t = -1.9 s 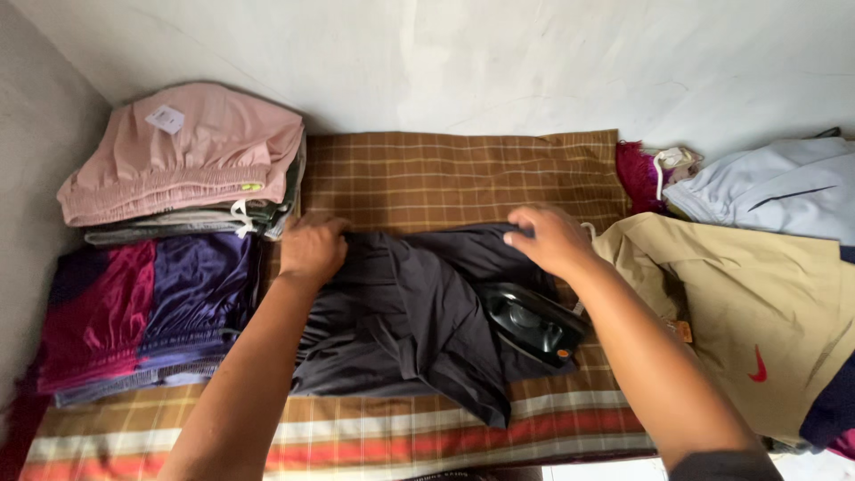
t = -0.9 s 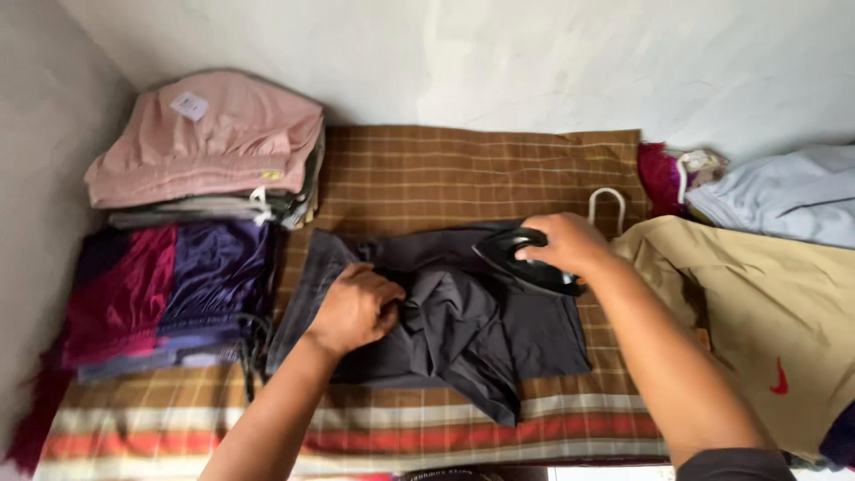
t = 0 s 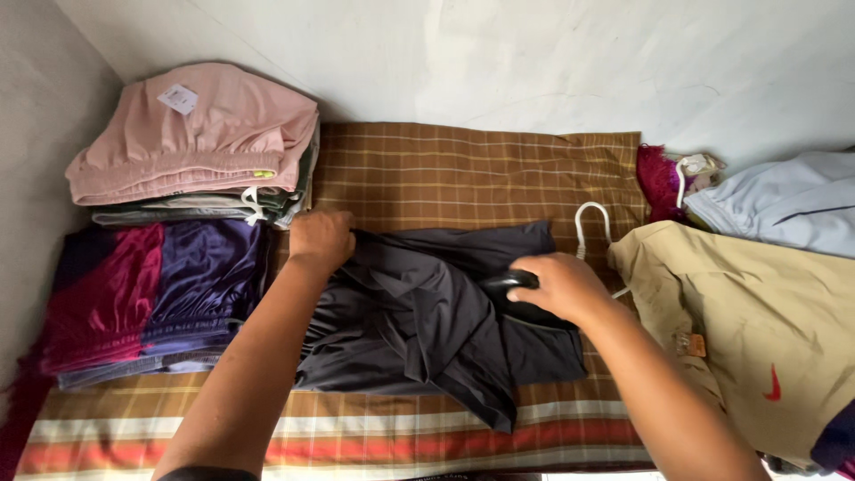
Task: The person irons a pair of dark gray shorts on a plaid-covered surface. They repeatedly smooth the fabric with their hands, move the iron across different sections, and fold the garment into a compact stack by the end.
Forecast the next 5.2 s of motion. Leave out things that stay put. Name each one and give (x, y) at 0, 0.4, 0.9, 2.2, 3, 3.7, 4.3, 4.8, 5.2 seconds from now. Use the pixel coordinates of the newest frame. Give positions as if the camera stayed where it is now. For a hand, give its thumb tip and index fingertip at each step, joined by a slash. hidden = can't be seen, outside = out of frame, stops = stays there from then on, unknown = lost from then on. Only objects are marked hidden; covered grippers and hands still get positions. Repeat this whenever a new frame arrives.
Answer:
dark gray shorts: (430, 313) (429, 314) (428, 314) (408, 314) (426, 306) (427, 306) (427, 307) (420, 309) (427, 303)
black clothes iron with white cord: (528, 299) (492, 264) (492, 270) (379, 234) (504, 255) (543, 259) (597, 245) (607, 247) (607, 247)
left hand: (349, 232)/(341, 234) (413, 239)/(401, 226) (419, 219)/(414, 211) (332, 215)/(339, 196) (406, 257)/(390, 231) (403, 261)/(387, 232) (384, 246)/(385, 225) (340, 268)/(358, 244) (356, 252)/(357, 228)
right hand: (514, 295)/(510, 275) (473, 263)/(477, 251) (468, 271)/(474, 256) (362, 236)/(370, 220) (489, 241)/(505, 226) (536, 237)/(562, 226) (581, 220)/(604, 195) (456, 314)/(453, 305) (527, 213)/(524, 206)

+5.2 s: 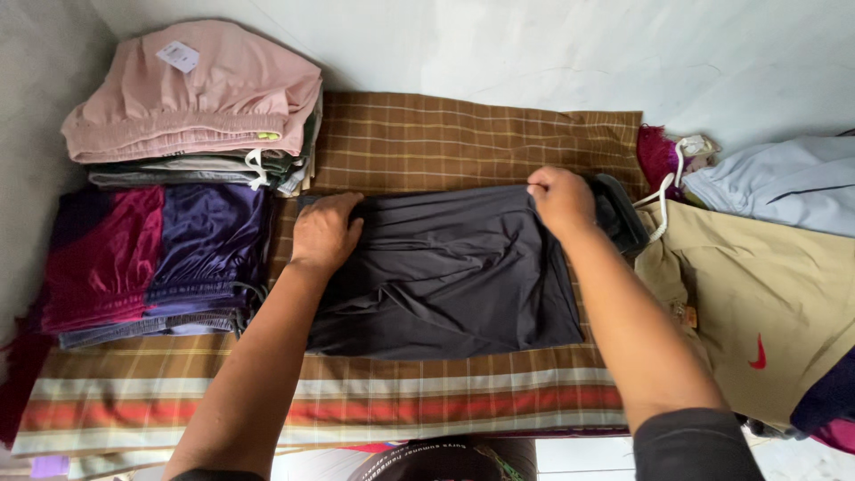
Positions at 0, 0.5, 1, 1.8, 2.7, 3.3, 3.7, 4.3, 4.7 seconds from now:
dark gray shorts: (430, 274) (430, 272) (429, 270) (453, 204) (449, 235) (450, 264) (450, 263) (442, 265) (440, 260)
black clothes iron with white cord: (615, 216) (615, 216) (615, 216) (615, 216) (615, 216) (615, 216) (615, 216) (589, 218) (536, 238)
left hand: (360, 222)/(361, 197) (536, 340)/(535, 326) (550, 312)/(553, 310) (326, 141)/(337, 116) (327, 307)/(334, 292) (447, 306)/(446, 259) (445, 267)/(431, 234) (336, 185)/(328, 177) (501, 288)/(483, 239)
right hand: (531, 186)/(528, 180) (527, 205)/(523, 198) (531, 202)/(523, 191) (590, 148)/(585, 138) (575, 298)/(567, 294) (521, 285)/(528, 252) (545, 258)/(561, 231) (583, 194)/(599, 180) (526, 216)/(539, 199)

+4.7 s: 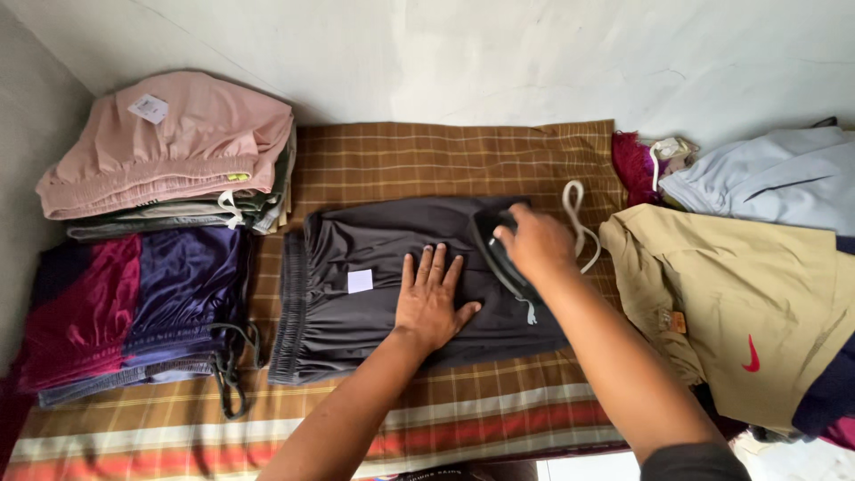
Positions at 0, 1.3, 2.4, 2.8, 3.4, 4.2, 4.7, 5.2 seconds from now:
black clothes iron with white cord: (512, 254) (549, 310) (488, 315) (462, 326) (420, 319) (373, 345) (322, 359) (333, 341)
left hand: (480, 307)/(459, 259) (507, 345)/(502, 299) (454, 363)/(451, 363) (434, 365)/(434, 354) (392, 376)/(396, 374) (287, 372)/(282, 347) (242, 395)/(206, 361) (318, 378)/(277, 335)
right hand: (499, 232)/(512, 214) (544, 288)/(567, 278) (479, 304)/(477, 289) (460, 324)/(459, 302) (407, 315)/(411, 297) (365, 350)/(363, 330) (305, 358)/(305, 339) (313, 347)/(330, 324)

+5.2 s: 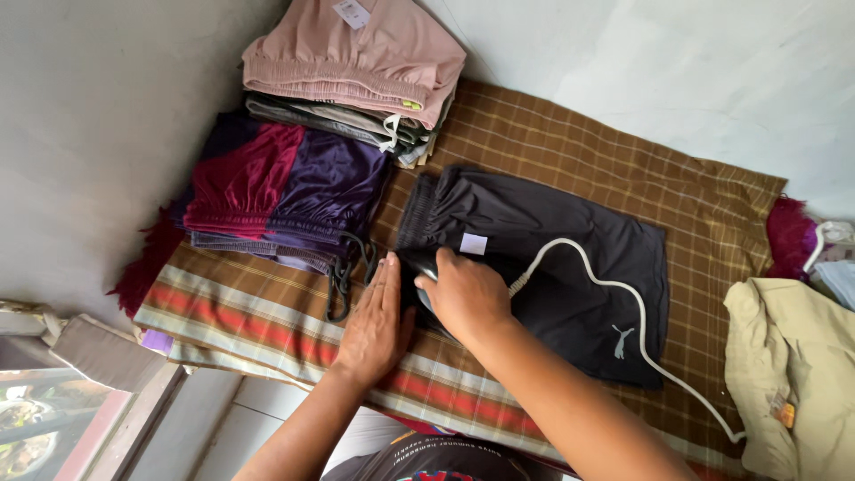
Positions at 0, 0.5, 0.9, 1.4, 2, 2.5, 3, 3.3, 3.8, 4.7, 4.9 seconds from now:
black clothes iron with white cord: (441, 286) (494, 315) (539, 300) (533, 244) (515, 208) (479, 211) (450, 200) (464, 202) (491, 199) (592, 243) (587, 224)
left hand: (412, 314)/(394, 261) (413, 313)/(415, 268) (484, 294)/(458, 237) (486, 295)/(458, 238) (485, 294)/(458, 239) (486, 299)/(443, 228) (484, 299)/(450, 234) stops
right hand: (424, 284)/(444, 270) (492, 319)/(507, 304) (534, 288)/(558, 275) (525, 232)/(535, 214) (505, 185)/(528, 172) (468, 219)/(476, 204) (436, 196)/(449, 180) (454, 189)/(466, 170) (479, 179)/(500, 168) (579, 230)/(604, 226) (574, 206)/(601, 200)

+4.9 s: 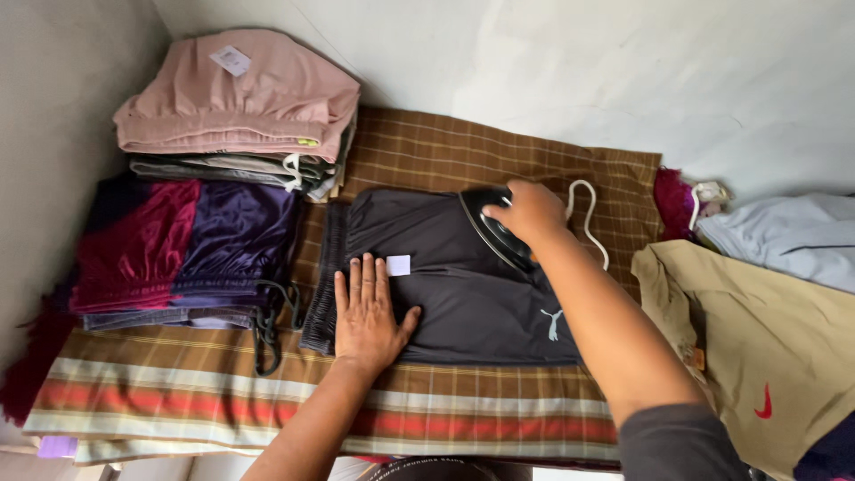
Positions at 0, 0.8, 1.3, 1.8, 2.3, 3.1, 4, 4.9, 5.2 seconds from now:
black clothes iron with white cord: (502, 227) (554, 257) (548, 316) (541, 328) (591, 331) (586, 257) (622, 306) (564, 263) (563, 246)
left hand: (421, 313)/(379, 262) (419, 312)/(380, 262) (421, 312)/(381, 263) (421, 313)/(381, 263) (420, 313)/(382, 263) (553, 354)/(552, 347) (533, 284)/(540, 283) (554, 376)/(557, 319) (577, 426)/(576, 361)
right hand: (486, 213)/(510, 202) (540, 228)/(569, 213) (537, 292)/(559, 295) (532, 322)/(547, 313) (585, 303)/(611, 305) (585, 224)/(608, 226) (627, 269)/(635, 294) (565, 226)/(586, 226) (552, 215)/(567, 227)

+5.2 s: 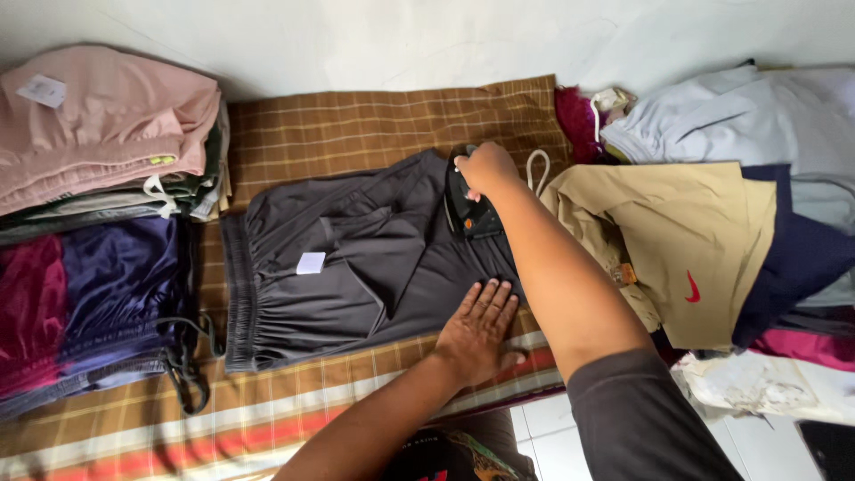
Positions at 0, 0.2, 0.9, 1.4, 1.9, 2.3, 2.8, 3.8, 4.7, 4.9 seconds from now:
black clothes iron with white cord: (474, 194) (472, 215) (488, 278) (466, 243) (473, 288) (492, 262) (448, 300) (362, 331) (477, 302) (481, 278)
left hand: (525, 361)/(513, 301) (523, 364)/(514, 303) (471, 361)/(447, 302) (467, 363)/(444, 303) (424, 364)/(387, 311) (400, 370)/(365, 330) (399, 370)/(360, 325) (292, 393)/(267, 350) (349, 384)/(339, 348) (440, 360)/(435, 308)
right hand: (453, 166)/(475, 174) (454, 184)/(474, 191) (474, 260)/(499, 257) (445, 210)/(469, 208) (456, 278)/(491, 272) (477, 244)/(501, 244) (439, 303)/(456, 288) (359, 340)/(379, 317) (464, 288)/(488, 281) (465, 254)/(492, 246)

